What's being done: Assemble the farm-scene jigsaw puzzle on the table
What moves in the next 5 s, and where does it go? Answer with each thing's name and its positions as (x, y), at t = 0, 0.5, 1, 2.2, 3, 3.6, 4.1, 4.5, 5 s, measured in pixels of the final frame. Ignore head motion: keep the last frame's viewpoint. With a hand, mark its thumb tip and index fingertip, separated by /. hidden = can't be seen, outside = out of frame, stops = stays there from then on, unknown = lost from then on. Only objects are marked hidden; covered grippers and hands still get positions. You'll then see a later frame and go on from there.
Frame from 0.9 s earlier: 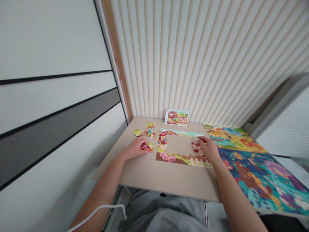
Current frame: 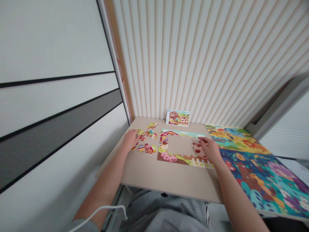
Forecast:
pink and red barn-door puzzle piece: (142, 138) (142, 138) (141, 138) (150, 135) (173, 137) (171, 137) (170, 137) (171, 137) (172, 138)
left hand: (140, 135)/(140, 132) (141, 135)/(140, 134) (142, 138)/(141, 132) (150, 135)/(150, 135) (161, 134)/(163, 133) (165, 140)/(169, 137) stops
right hand: (201, 141)/(198, 139) (201, 141)/(198, 139) (200, 141)/(197, 139) (192, 143)/(188, 141) (175, 134)/(176, 136) (173, 135)/(175, 135) (173, 136)/(175, 136) (174, 139)/(175, 138) (175, 141)/(175, 138)

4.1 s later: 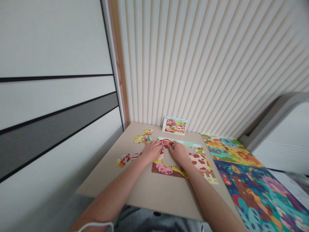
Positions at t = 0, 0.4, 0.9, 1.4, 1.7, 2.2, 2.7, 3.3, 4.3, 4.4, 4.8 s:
pink and red barn-door puzzle piece: (166, 146) (167, 146) (168, 147) (168, 147) (170, 148) (167, 152) (167, 151) (171, 154) stops
left hand: (161, 150)/(165, 146) (161, 149)/(165, 146) (161, 150)/(165, 146) (161, 150)/(165, 147) (158, 146)/(163, 143) (158, 150)/(163, 149) (158, 153)/(164, 153) (136, 148)/(139, 145) (144, 162)/(143, 153) (145, 165)/(143, 155) (146, 159)/(145, 153)
right hand: (169, 145)/(171, 145) (170, 148)/(172, 147) (172, 150)/(171, 147) (172, 150)/(171, 144) (172, 150)/(172, 143) (170, 155)/(168, 151) (169, 156)/(166, 153) (177, 147)/(175, 147) (175, 149)/(172, 148) stops

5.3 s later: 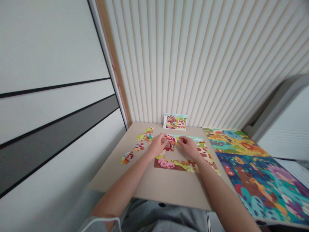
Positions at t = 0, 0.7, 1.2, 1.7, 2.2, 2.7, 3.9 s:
red barn-window puzzle piece with green edge: (171, 139) (175, 140) (176, 141) (175, 141) (176, 141) (178, 142) (180, 143)
left hand: (167, 142)/(168, 137) (168, 149)/(170, 150) (169, 149)/(173, 146) (171, 150)/(174, 145) (170, 150)/(175, 144) (170, 150)/(172, 144) (171, 151)/(174, 147)
right hand: (178, 140)/(177, 139) (180, 142)/(179, 142) (179, 141)/(179, 142) (178, 141)/(178, 140) (178, 143)/(179, 142) (183, 143)/(183, 141) (184, 142)/(186, 142)

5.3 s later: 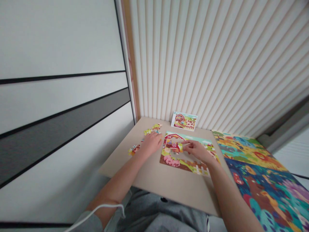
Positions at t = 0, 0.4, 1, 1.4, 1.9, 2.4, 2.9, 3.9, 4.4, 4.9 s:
red barn-window puzzle piece with green edge: (176, 146) (162, 158) (162, 158) (162, 158) (162, 158) (162, 158) (162, 158) (166, 152) (184, 141) (184, 140)
striped barn-roof puzzle piece: hidden (146, 139) (178, 136) (176, 139) stops
left hand: (162, 141)/(163, 137) (146, 145)/(146, 139) (179, 137)/(177, 138) (175, 137)/(175, 135) (168, 134)/(170, 134) (167, 140)/(171, 140) stops
right hand: (184, 148)/(181, 145) (171, 156)/(170, 153) (181, 140)/(179, 141) (179, 143)/(178, 135) (180, 140)/(181, 142) (178, 139)/(180, 143) (177, 141)/(178, 140) (172, 152)/(172, 150) (188, 140)/(187, 139) (187, 139)/(188, 140)

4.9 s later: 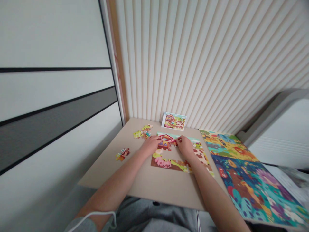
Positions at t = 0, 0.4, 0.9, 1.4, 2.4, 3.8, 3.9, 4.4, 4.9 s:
yellow-green puzzle piece: (137, 134) (137, 134) (139, 134) (141, 134) (182, 139) (182, 142) stops
left hand: (158, 144)/(164, 141) (158, 143)/(164, 141) (145, 136)/(142, 133) (144, 136)/(140, 133) (163, 146)/(167, 141) (162, 148)/(165, 145) (162, 148)/(165, 145) (155, 141)/(156, 139) (144, 136)/(138, 135)
right hand: (178, 139)/(178, 140) (176, 140)/(176, 142) (189, 137)/(187, 138) (191, 138)/(189, 138) (187, 139)/(187, 139) (184, 143)/(184, 143) (184, 143)/(184, 145) (191, 141)/(190, 139) (191, 140)/(189, 139)

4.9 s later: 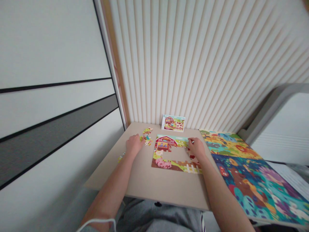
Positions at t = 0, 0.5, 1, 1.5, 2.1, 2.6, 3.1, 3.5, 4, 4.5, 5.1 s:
yellow-green puzzle piece with fence: (142, 139) (142, 136) (147, 134) (169, 146) (191, 144) (190, 144) stops
left hand: (145, 139)/(139, 139) (143, 135)/(141, 133) (145, 129)/(144, 128) (164, 144)/(167, 142) (163, 147)/(166, 147) (163, 148)/(166, 149) (164, 149)/(167, 150) (163, 149)/(166, 149) (163, 149)/(166, 149) (162, 149)/(165, 145) (157, 144)/(159, 143)
right hand: (190, 140)/(189, 140) (190, 140)/(188, 139) (184, 140)/(182, 139) (173, 145)/(173, 148) (196, 143)/(195, 145) (195, 145)/(194, 142) (195, 145)/(194, 141) (196, 140)/(194, 139) (190, 147)/(189, 144) (198, 133)/(192, 133) (194, 136)/(192, 136)

